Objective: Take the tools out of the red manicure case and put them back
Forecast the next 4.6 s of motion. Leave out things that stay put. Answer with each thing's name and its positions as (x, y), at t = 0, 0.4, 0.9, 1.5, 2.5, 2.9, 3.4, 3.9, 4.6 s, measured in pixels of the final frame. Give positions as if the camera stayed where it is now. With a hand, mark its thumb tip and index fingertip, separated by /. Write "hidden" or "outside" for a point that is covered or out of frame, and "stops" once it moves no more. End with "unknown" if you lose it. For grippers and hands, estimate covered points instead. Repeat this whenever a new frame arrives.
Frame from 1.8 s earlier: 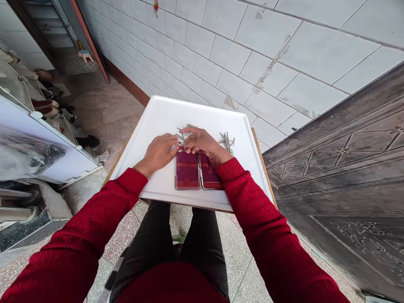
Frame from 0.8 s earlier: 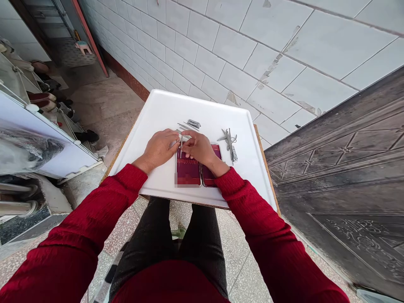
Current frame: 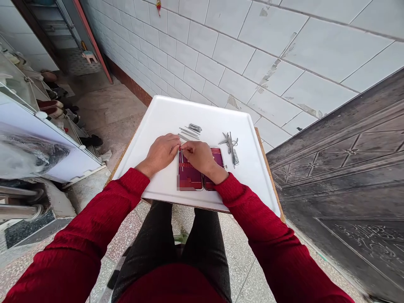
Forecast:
slim steel manicure tool: hidden hidden hidden hidden hidden hidden (193, 138) (189, 135) (185, 145)
right hand: (185, 150)/(180, 152) (183, 150)/(180, 153) (190, 146)/(185, 148) (195, 137)/(192, 139) (195, 134)/(193, 135) (195, 133)/(195, 134) (189, 137)/(190, 134) (187, 139)/(188, 125) (184, 153)/(181, 137)

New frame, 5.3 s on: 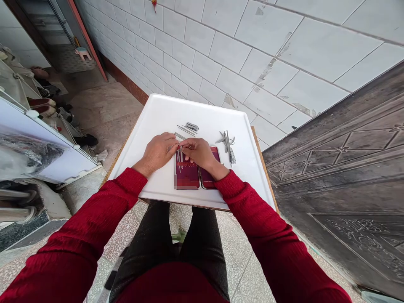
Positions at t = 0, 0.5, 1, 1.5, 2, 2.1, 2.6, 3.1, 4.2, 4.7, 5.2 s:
right hand: (182, 149)/(179, 148) (182, 150)/(177, 152) (193, 142)/(188, 142) (199, 140)/(193, 140) (189, 142)/(187, 146) (190, 142)/(187, 146) (192, 140)/(191, 143) (191, 140)/(189, 142) (186, 142)/(183, 142) (187, 143)/(182, 142) (189, 135)/(186, 137)

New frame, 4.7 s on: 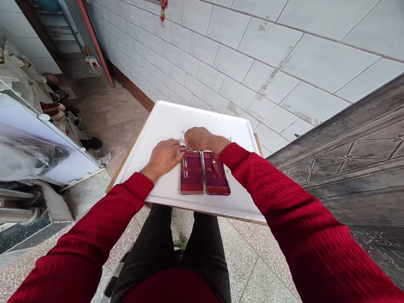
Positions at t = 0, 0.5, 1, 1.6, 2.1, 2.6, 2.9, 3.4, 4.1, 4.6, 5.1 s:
right hand: (191, 148)/(187, 148) (193, 140)/(191, 142) (194, 137)/(191, 140) (197, 148)/(193, 150) (196, 148)/(193, 151) (192, 150)/(193, 154) (188, 159)/(190, 163) (190, 162)/(187, 165) (185, 157)/(186, 162) (190, 150)/(191, 153) (190, 159)/(192, 160)

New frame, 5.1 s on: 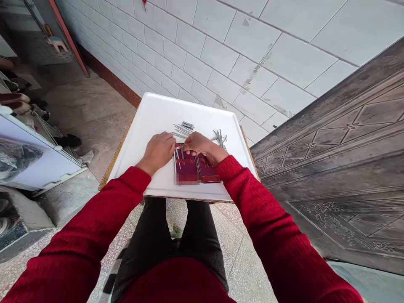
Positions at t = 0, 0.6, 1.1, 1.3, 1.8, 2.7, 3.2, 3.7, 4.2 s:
thin steel manicure pick: hidden hidden hidden hidden hidden (181, 125) (181, 125) (178, 127) (185, 139)
right hand: (183, 151)/(186, 152) (185, 147)/(180, 147) (185, 148)/(181, 149) (190, 144)/(183, 146) (193, 150)/(188, 153) (194, 133)/(190, 137) (185, 126)/(182, 127) (184, 127)/(181, 127) (182, 139)/(181, 130)

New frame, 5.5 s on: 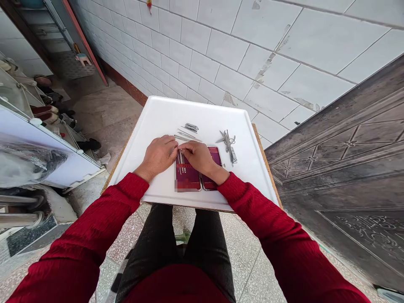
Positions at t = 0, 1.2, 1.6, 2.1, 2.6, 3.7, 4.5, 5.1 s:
right hand: (184, 149)/(175, 151) (189, 150)/(180, 153) (190, 150)/(181, 153) (189, 150)/(178, 152) (186, 151)/(181, 153) (190, 164)/(185, 173) (190, 166)/(185, 173) (188, 169)/(184, 174)

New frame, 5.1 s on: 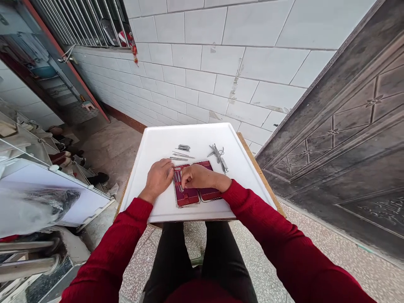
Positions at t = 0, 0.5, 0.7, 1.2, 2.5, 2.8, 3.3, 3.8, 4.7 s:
thin steel manicure stick: (182, 154) (182, 154) (182, 154) (182, 152) (181, 166) (183, 173) (183, 177) stops
right hand: (187, 186)/(184, 191) (185, 179)/(183, 181) (189, 167)/(187, 168) (189, 153)/(188, 156) (180, 172)/(178, 163) (182, 172)/(178, 168) (183, 171)/(180, 176) (188, 151)/(187, 154) (186, 152)/(184, 153)

